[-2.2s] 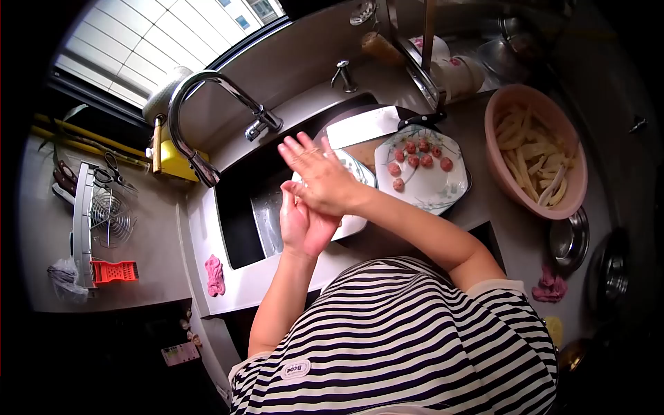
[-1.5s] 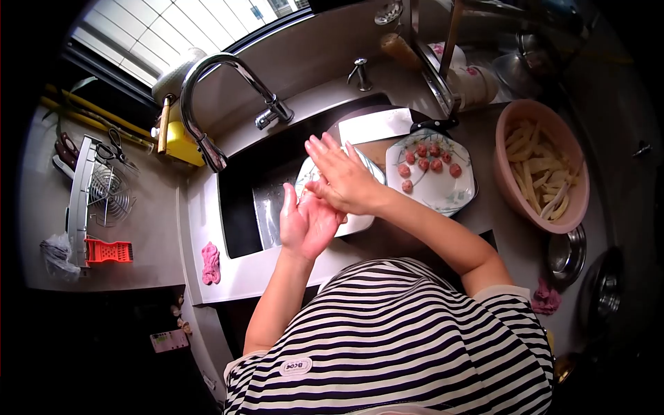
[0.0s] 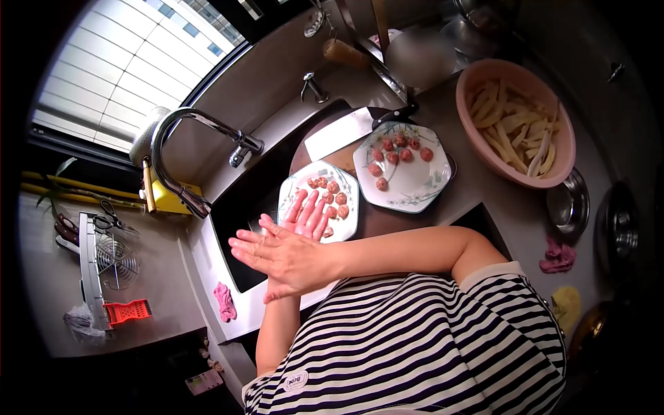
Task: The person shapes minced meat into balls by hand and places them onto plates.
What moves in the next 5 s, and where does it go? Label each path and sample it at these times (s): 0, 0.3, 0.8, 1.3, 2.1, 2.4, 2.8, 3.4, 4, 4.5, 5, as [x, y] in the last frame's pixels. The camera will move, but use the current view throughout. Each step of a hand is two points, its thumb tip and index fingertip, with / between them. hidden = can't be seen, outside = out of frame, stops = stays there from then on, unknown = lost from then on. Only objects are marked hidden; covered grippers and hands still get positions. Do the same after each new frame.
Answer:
raw pink meatball: hidden hidden hidden hidden hidden hidden hidden [313, 216] hidden hidden [331, 203]
left hand: [258, 221]/[298, 193] [251, 222]/[288, 197] [264, 219]/[297, 197] [249, 221]/[285, 195] [252, 223]/[295, 190] [247, 220]/[288, 188] [252, 223]/[287, 190] [238, 222]/[261, 198] [262, 213]/[301, 184] [258, 213]/[300, 185] [254, 214]/[299, 188]
right hand: [269, 303]/[235, 251] [274, 305]/[248, 253] [259, 247]/[247, 195] [278, 282]/[257, 225] [270, 282]/[248, 232] [277, 276]/[254, 228] [273, 270]/[253, 227] [299, 181]/[280, 193] [265, 229]/[256, 182] [284, 221]/[276, 176] [320, 167]/[304, 185]

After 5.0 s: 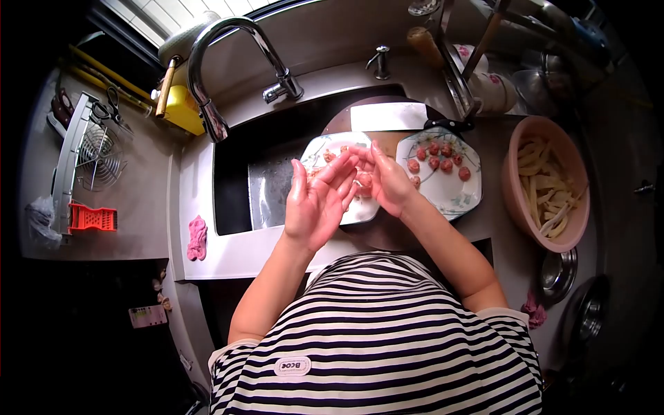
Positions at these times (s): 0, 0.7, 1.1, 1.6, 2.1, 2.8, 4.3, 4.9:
raw pink meatball: [364, 181] [438, 182] [429, 177] stops
left hand: [293, 158]/[351, 153] [305, 174]/[332, 174] [297, 180]/[320, 181] [311, 180]/[332, 184] [314, 180]/[335, 186] [300, 160]/[355, 142] [306, 166]/[346, 159] [285, 167]/[344, 147]
right hand: [375, 141]/[347, 151] [436, 186]/[434, 170] [441, 170]/[441, 157] [440, 161]/[437, 155] [432, 158]/[429, 152] [284, 209]/[286, 146] [307, 184]/[312, 131] [285, 220]/[283, 159]

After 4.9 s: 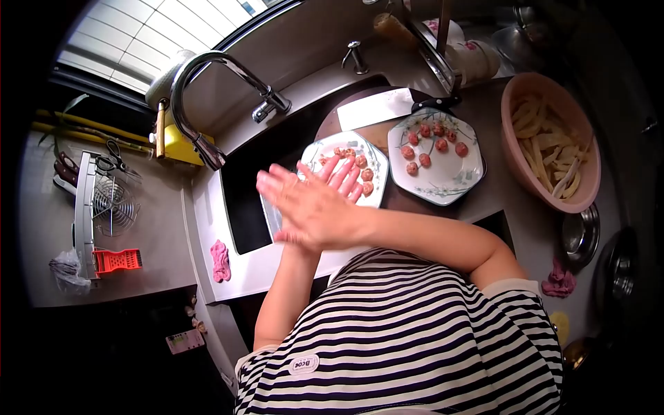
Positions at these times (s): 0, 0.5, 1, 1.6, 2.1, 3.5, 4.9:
left hand: [271, 183]/[321, 152] [274, 178]/[321, 156] [271, 185]/[326, 157] [268, 181]/[317, 158] [267, 181]/[316, 151] [276, 181]/[309, 171] [288, 175]/[331, 153]
right hand: [280, 231]/[269, 175] [296, 197]/[289, 152] [278, 236]/[266, 184] [277, 209]/[277, 163] [275, 203]/[270, 150] [304, 155]/[305, 115] [285, 194]/[285, 141]

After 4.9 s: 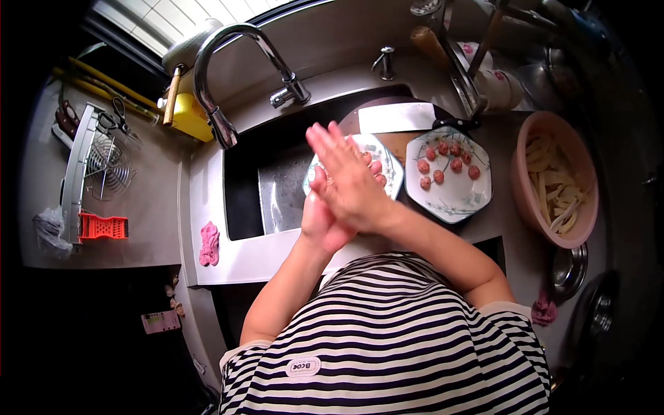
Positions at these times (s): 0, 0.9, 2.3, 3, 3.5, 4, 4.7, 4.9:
raw pink meatball: hidden hidden [345, 201] [449, 160] [445, 160] stops
left hand: [312, 168]/[358, 154] [298, 166]/[350, 155] [313, 165]/[352, 176] [322, 171]/[340, 172] [316, 174]/[332, 175] [312, 175]/[329, 176] [331, 197]/[316, 172] [339, 208]/[321, 170]
right hand: [312, 187]/[318, 132] [319, 200]/[322, 144] [377, 155]/[351, 159] [449, 165]/[444, 154] [444, 162]/[442, 152] [443, 162]/[445, 160] [399, 184]/[395, 173] [357, 195]/[353, 177]

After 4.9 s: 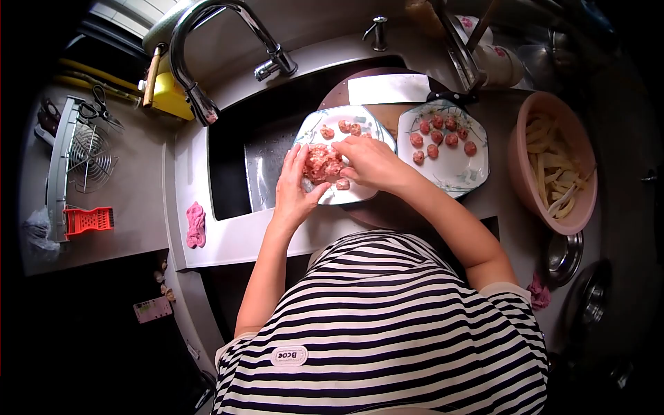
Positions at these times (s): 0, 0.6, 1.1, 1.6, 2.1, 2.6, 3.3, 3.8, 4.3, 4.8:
small portion of minced meat: hidden [328, 153] [325, 144] [302, 157] [313, 156] [284, 165] [304, 157] [293, 155] [308, 154] hidden
left hand: [326, 184]/[307, 144] [321, 171]/[311, 147] [320, 171]/[310, 148] [289, 135]/[314, 133] [315, 157]/[325, 135] [273, 155]/[285, 150] [265, 139]/[317, 138] [254, 139]/[281, 149] [276, 142]/[307, 139] [280, 139]/[330, 132]
right hand: [346, 169]/[341, 151] [331, 160]/[330, 153] [325, 147]/[321, 143] [317, 172]/[299, 163] [323, 163]/[317, 153] [318, 171]/[309, 156] [311, 155]/[304, 143] [319, 162]/[307, 155] [318, 167]/[315, 147] [313, 166]/[308, 149]

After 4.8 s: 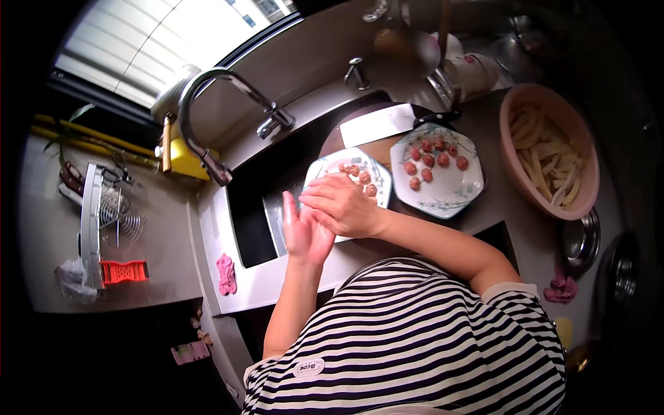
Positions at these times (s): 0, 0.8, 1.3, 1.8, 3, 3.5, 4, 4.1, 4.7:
left hand: [285, 193]/[326, 179] [290, 197]/[309, 196] [297, 193]/[318, 202] [299, 196]/[322, 197] [287, 197]/[311, 201] [291, 201]/[304, 193] [280, 200]/[307, 220] [290, 199]/[315, 214] [301, 198]/[322, 198]
right hand: [316, 211]/[308, 197] [304, 242]/[312, 230] [328, 174]/[306, 198] [302, 228]/[317, 223] [317, 195]/[308, 198] [313, 216]/[304, 194] [330, 194]/[315, 198] [333, 191]/[315, 200] [309, 229]/[305, 194]

